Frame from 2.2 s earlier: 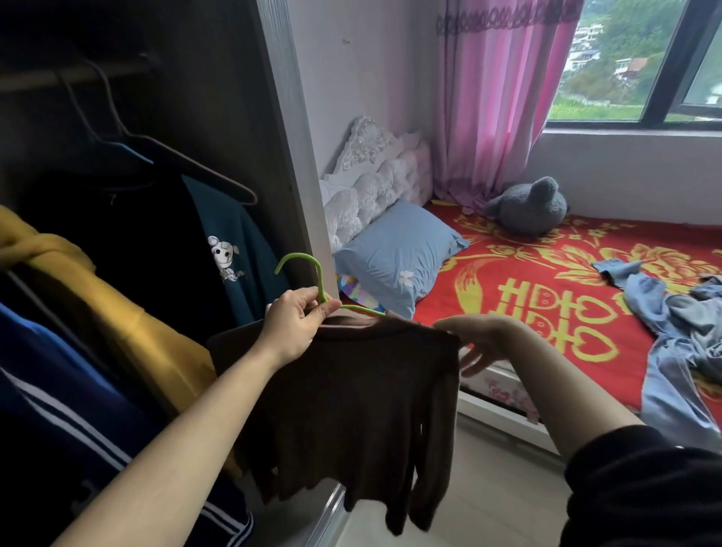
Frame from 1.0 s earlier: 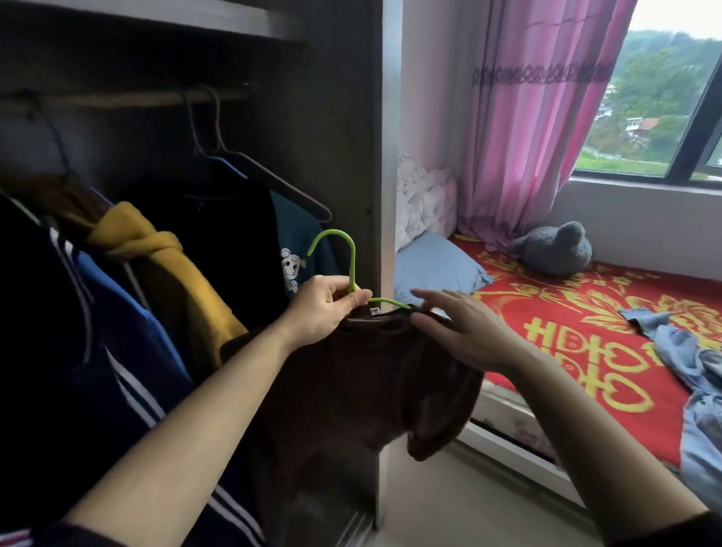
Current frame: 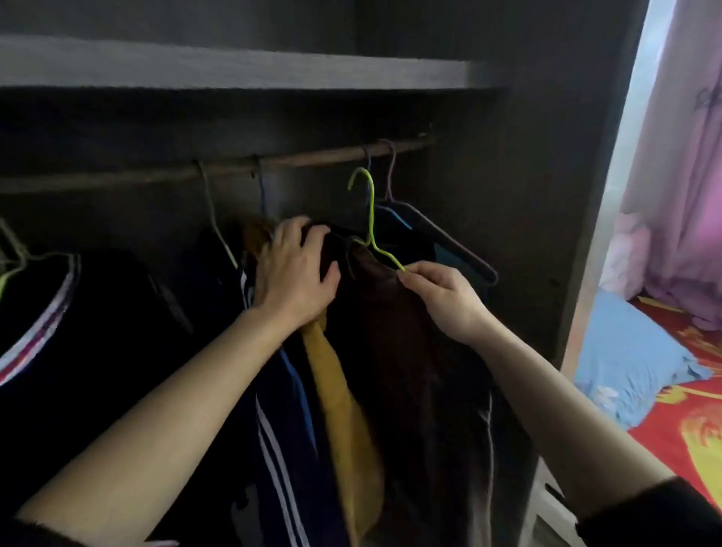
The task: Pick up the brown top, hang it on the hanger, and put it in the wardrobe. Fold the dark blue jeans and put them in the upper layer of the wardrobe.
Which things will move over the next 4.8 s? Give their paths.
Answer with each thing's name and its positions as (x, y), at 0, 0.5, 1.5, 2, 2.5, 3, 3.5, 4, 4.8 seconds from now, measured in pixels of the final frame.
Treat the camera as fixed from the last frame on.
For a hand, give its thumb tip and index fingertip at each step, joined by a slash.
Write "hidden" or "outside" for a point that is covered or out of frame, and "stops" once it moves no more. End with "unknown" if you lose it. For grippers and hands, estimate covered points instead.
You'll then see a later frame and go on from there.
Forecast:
brown long-sleeved top: (412, 389) (359, 346) (377, 339) hidden hidden hidden hidden hidden hidden
green clothes hanger: (372, 242) (320, 213) hidden hidden hidden hidden hidden hidden hidden
mustard yellow hoodie: (333, 395) (326, 375) (337, 370) (337, 370) hidden hidden hidden hidden hidden
navy jacket with white stripes: (276, 423) (250, 403) (275, 458) hidden hidden hidden hidden hidden hidden
left hand: (334, 259)/(321, 227) (266, 219)/(242, 160) outside/(438, 544) outside outside outside unknown
right hand: (401, 274)/(393, 286) (336, 251)/(335, 237) outside outside unknown

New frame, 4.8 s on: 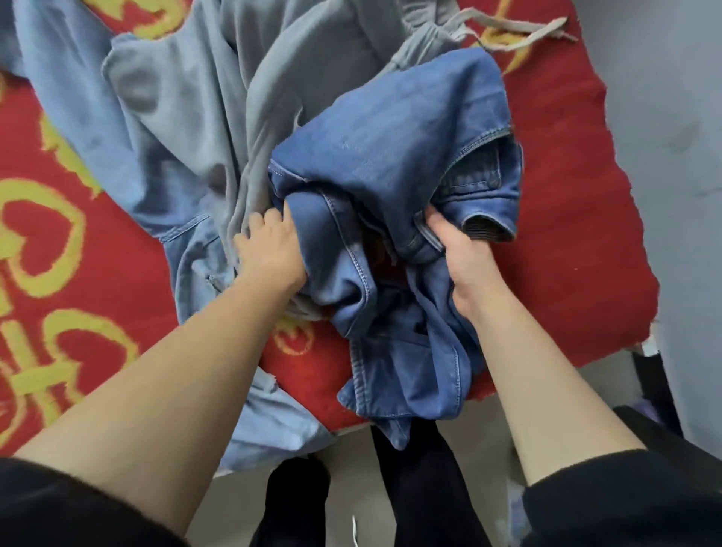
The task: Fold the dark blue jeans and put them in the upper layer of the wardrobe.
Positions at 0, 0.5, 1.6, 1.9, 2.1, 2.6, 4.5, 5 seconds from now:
dark blue jeans: (395, 214) (234, 254) hidden hidden hidden hidden outside hidden
gray sweatpants: (254, 102) (352, 108) stops
left hand: (292, 259)/(283, 211) (107, 310)/(156, 318) unknown
right hand: (422, 206)/(424, 201) (272, 361)/(247, 283) unknown

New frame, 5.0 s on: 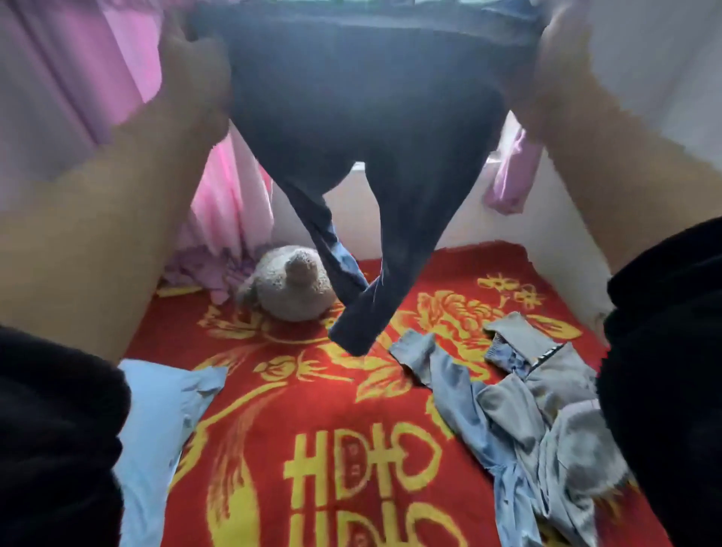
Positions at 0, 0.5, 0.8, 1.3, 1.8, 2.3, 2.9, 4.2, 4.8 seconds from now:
dark blue jeans: (400, 403) (379, 289) (420, 511) (435, 545) outside outside outside outside outside

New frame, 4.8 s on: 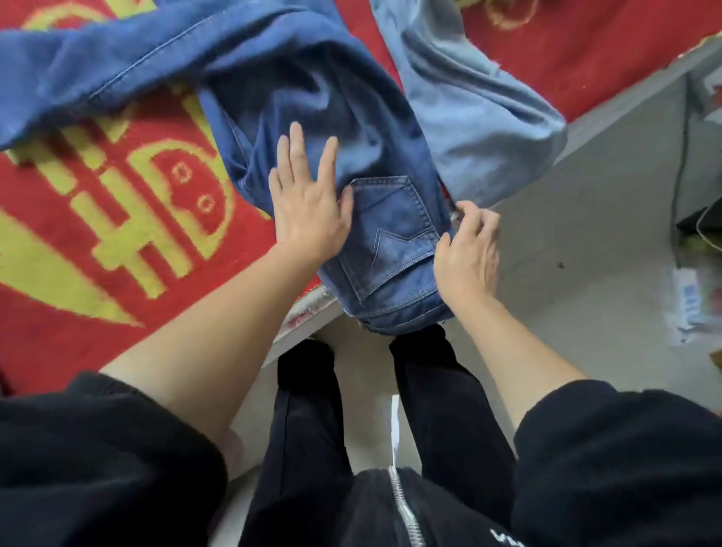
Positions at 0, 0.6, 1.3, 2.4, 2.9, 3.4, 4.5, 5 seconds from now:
dark blue jeans: (338, 141) (284, 90) (238, 60) (232, 76) (261, 50) (254, 29) outside (231, 47)
left hand: (347, 189)/(327, 143) (206, 112)/(209, 112) (18, 45)/(4, 71) (162, 98)/(143, 107) (244, 142)/(237, 130) outside outside (174, 39)/(178, 94)
right hand: (450, 238)/(456, 209) (358, 175)/(345, 156) (215, 14)/(213, 14) (249, 10)/outside outside outside outside outside/(258, 5)

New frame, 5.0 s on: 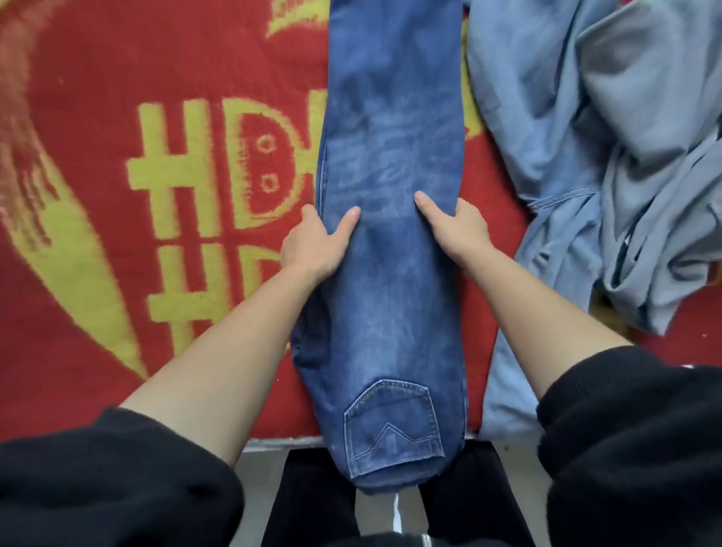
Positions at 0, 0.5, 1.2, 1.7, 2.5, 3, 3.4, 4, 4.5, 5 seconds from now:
dark blue jeans: (389, 231) (313, 247) (328, 179) (355, 155) (343, 143) (356, 150) (345, 135) (342, 171) (349, 171) (349, 154)
left hand: (352, 207)/(320, 227) (270, 255)/(255, 258) (300, 81)/(246, 26) (267, 64)/(233, 27) (266, 61)/(229, 25) (267, 61)/(227, 23) (267, 61)/(229, 23) (270, 65)/(230, 25) stops
right hand: (416, 191)/(426, 206) (327, 259)/(350, 257) outside/(365, 4) outside outside outside outside (325, 208)/(306, 144) outside (297, 11)/outside

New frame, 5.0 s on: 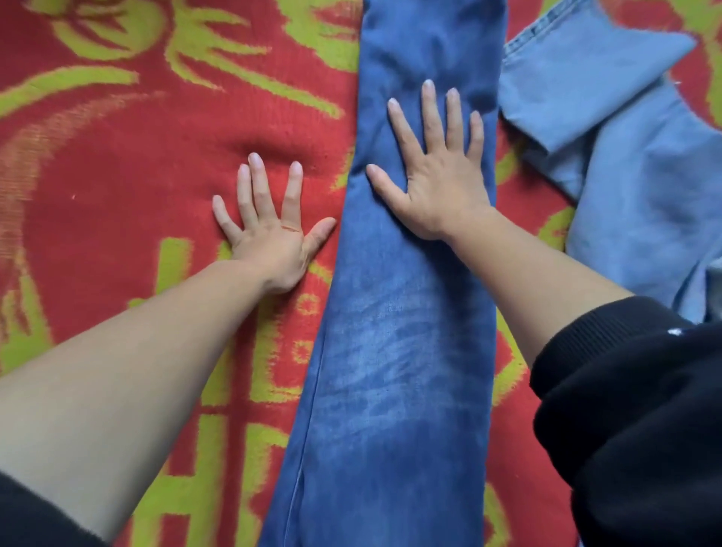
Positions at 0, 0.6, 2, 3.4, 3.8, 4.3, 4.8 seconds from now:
dark blue jeans: (406, 327) (386, 460) outside outside (355, 536) outside outside
left hand: (330, 217)/(292, 163) (313, 329)/(303, 284) outside outside outside outside outside/(280, 545)
right hand: (374, 168)/(398, 106) (385, 422)/(415, 368) outside outside outside outside (469, 520)/(529, 437)

